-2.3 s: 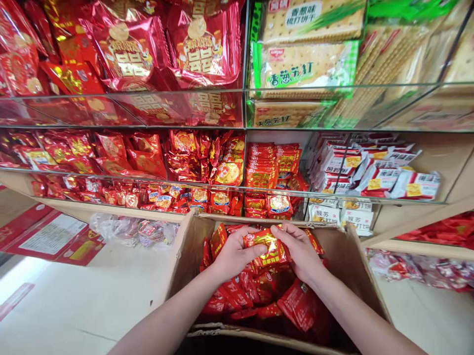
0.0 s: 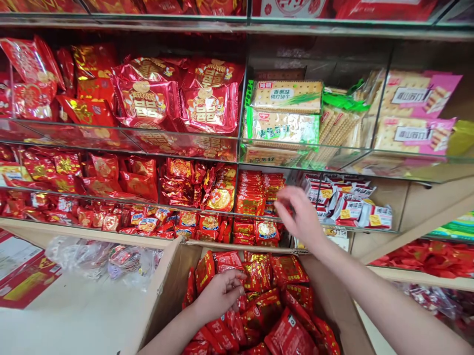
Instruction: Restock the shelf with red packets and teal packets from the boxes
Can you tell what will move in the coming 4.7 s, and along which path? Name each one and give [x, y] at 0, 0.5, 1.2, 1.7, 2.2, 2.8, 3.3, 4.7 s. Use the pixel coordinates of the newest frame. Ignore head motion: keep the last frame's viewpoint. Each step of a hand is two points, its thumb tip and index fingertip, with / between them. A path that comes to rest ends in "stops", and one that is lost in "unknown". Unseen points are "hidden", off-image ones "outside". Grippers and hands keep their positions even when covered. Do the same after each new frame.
small red and gold snack packet: hidden hidden [265, 285] [250, 287] [278, 198] [273, 195] [272, 191] hidden
left hand: [248, 289]/[247, 284] [250, 290]/[248, 285] [260, 282]/[258, 271] [243, 271]/[244, 268] [226, 260]/[231, 258] [227, 272]/[229, 261] [231, 303]/[230, 276] [258, 279]/[245, 245]
right hand: [277, 210]/[274, 202] [289, 286]/[276, 284] [275, 263]/[273, 267] [260, 297]/[257, 291] [288, 197]/[278, 193] [268, 195]/[279, 182] [271, 187]/[281, 175] [273, 273]/[272, 244]

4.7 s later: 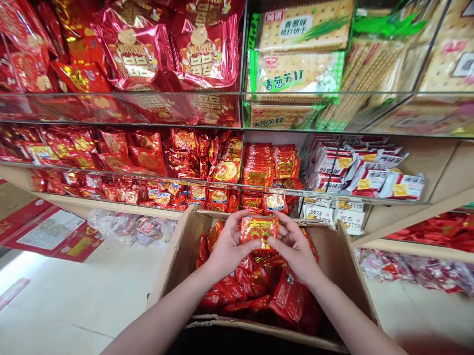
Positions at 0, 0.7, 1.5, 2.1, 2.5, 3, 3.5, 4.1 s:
small red and gold snack packet: [259, 232] [290, 171] [283, 168] [284, 171] [284, 171] [284, 171] [284, 171] hidden
small red and gold snack packet: hidden hidden hidden [251, 249] [260, 242] [260, 240] [266, 237] [283, 168]
left hand: [261, 240]/[249, 212] [249, 238]/[253, 230] [247, 266]/[258, 247] [253, 227]/[249, 232] [253, 216]/[254, 221] [254, 221]/[256, 229] [259, 227]/[262, 226] [261, 236]/[259, 232]
right hand: [276, 236]/[277, 211] [299, 172]/[301, 159] [280, 174]/[295, 152] [267, 227]/[267, 212] [265, 228]/[263, 235] [268, 249]/[266, 234] [280, 227]/[278, 222] [295, 170]/[281, 165]

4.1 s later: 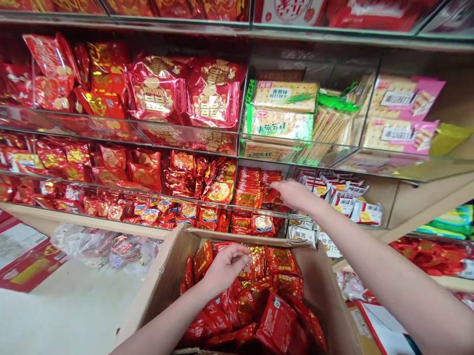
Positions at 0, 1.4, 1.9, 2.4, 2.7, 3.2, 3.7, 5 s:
small red and gold snack packet: hidden hidden [273, 302] [264, 261] [255, 265] [259, 274] [277, 199] [275, 202]
left hand: [251, 258]/[250, 254] [254, 313]/[257, 298] [263, 295]/[269, 280] [254, 252]/[258, 249] [250, 252]/[252, 241] [250, 255]/[251, 241] [258, 274]/[256, 268] [257, 285]/[254, 285]
right hand: [283, 196]/[270, 190] [267, 230]/[262, 229] [280, 305]/[281, 296] [281, 253]/[286, 261] [268, 285]/[267, 283] [268, 268]/[268, 260] [284, 199]/[284, 190] [258, 287]/[256, 266]

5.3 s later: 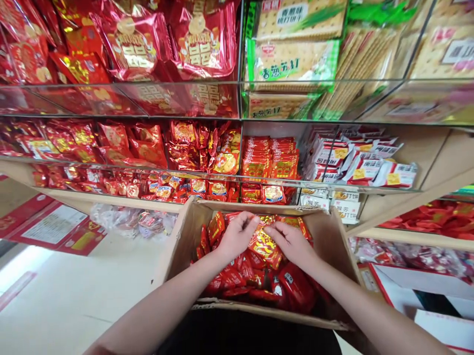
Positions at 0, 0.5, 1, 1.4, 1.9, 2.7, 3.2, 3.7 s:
small red and gold snack packet: [265, 244] [264, 237] [285, 166] [278, 163] [281, 167] stops
small red and gold snack packet: hidden hidden hidden hidden hidden [263, 232] [267, 236] [293, 188]
left hand: [260, 218]/[258, 224] [252, 218]/[254, 224] [253, 223]/[256, 217] [255, 228]/[261, 226] [257, 281]/[259, 274] [260, 221]/[273, 226] [259, 223]/[267, 218] [245, 217]/[249, 209]
right hand: [267, 228]/[271, 239] [267, 239]/[267, 229] [292, 164]/[292, 157] [272, 170]/[290, 151] [279, 180]/[278, 175] [271, 241]/[257, 220] [282, 221]/[277, 226] [303, 192]/[310, 179]

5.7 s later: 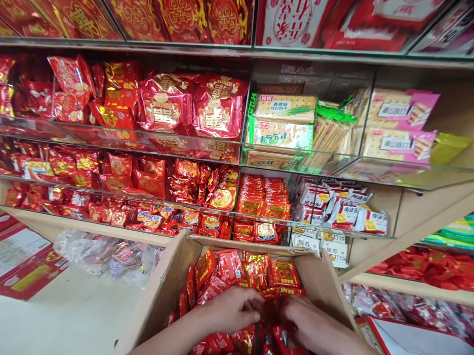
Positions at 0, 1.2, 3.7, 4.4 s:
small red and gold snack packet: [270, 310] [262, 266] [281, 213] [281, 213]
left hand: [258, 324]/[266, 314] [254, 269]/[249, 243] [254, 342]/[258, 346] [255, 272]/[261, 276]
right hand: [293, 328]/[291, 337] [281, 259]/[276, 251] [279, 310]/[263, 301] [276, 277]/[277, 272]

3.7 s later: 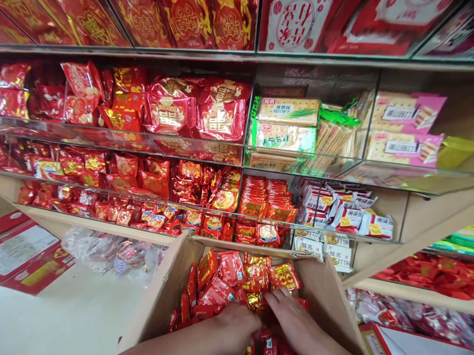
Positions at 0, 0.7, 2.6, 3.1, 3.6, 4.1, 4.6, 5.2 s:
small red and gold snack packet: hidden [241, 324] [241, 324] [253, 280] [282, 193] [283, 191] [278, 192] hidden
left hand: [254, 343]/[259, 347] [256, 272]/[263, 277] [251, 279]/[255, 287] [250, 275]/[249, 267] [248, 270]/[249, 272] [252, 292]/[258, 295] [252, 299]/[259, 300] [252, 301]/[259, 302]
right hand: [280, 311]/[265, 302] [278, 278]/[278, 273] unknown

